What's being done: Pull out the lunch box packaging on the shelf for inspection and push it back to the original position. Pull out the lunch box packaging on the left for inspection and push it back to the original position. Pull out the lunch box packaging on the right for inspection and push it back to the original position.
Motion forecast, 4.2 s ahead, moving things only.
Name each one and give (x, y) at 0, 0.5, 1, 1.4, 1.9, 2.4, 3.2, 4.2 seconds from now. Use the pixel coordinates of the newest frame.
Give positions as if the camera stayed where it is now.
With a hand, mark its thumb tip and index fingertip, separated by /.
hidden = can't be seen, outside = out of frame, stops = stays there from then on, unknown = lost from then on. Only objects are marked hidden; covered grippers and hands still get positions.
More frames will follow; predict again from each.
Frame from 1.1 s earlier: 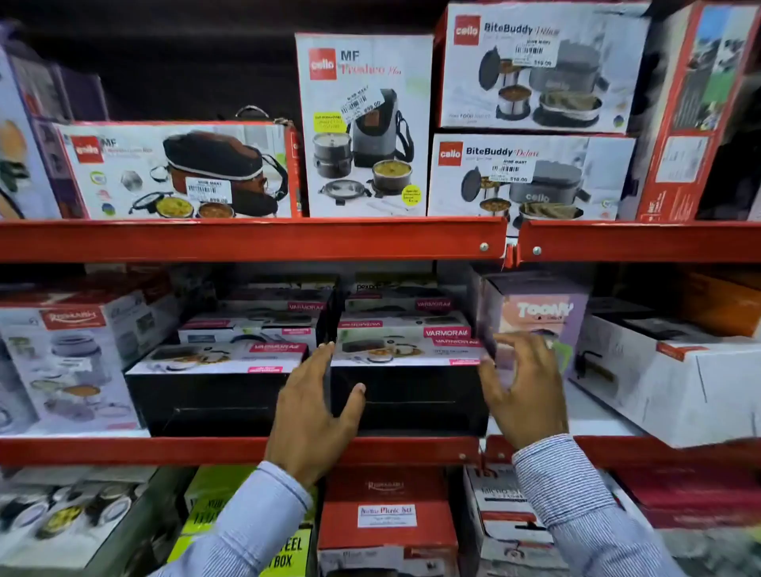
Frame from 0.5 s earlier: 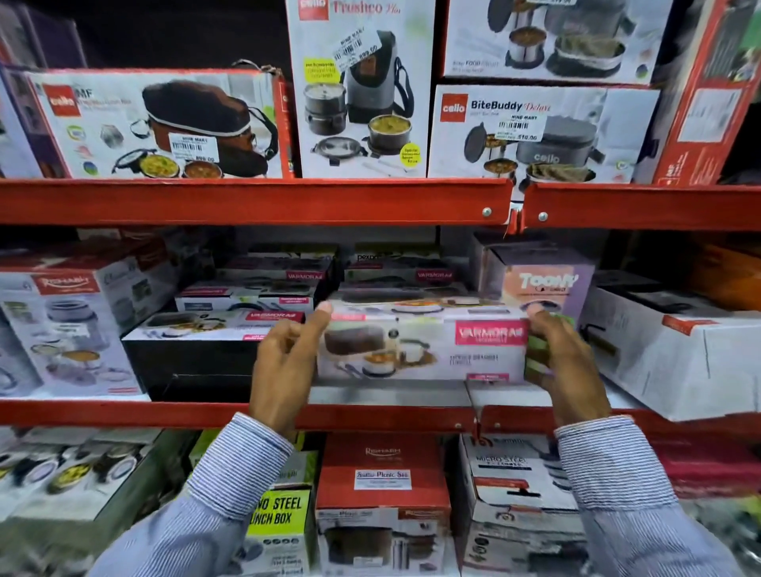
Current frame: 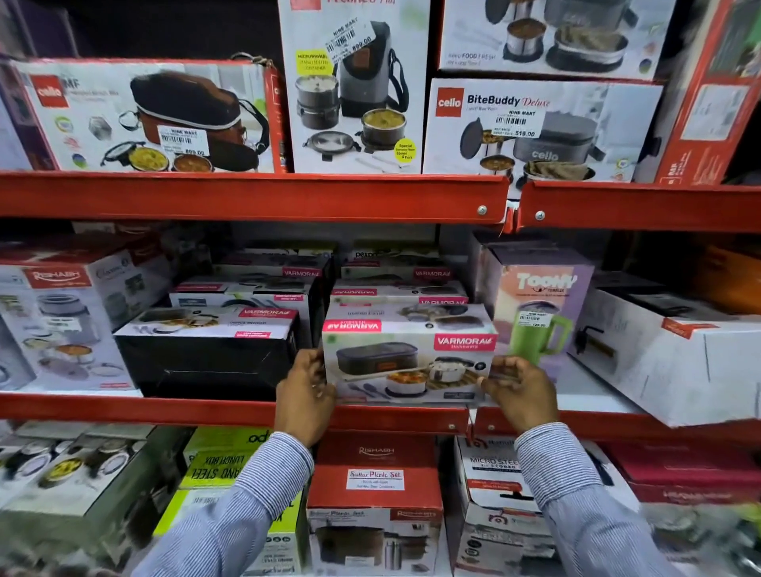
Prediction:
Varmora lunch box carton: (208, 352) (208, 352) (189, 351) (165, 344) (214, 351) (219, 355) (210, 356) (210, 356)
left hand: (326, 392)/(326, 358) (312, 388)/(312, 354) (144, 359)/(130, 346) (66, 304)/(97, 337) (137, 383)/(133, 352) (147, 382)/(145, 350) (228, 383)/(231, 364) (341, 385)/(321, 353)
right hand: (477, 386)/(487, 367) (479, 382)/(496, 364) (262, 338)/(296, 330) (270, 310)/(283, 335) (280, 375)/(299, 357) (285, 388)/(307, 365) (410, 385)/(420, 372) (473, 406)/(482, 374)

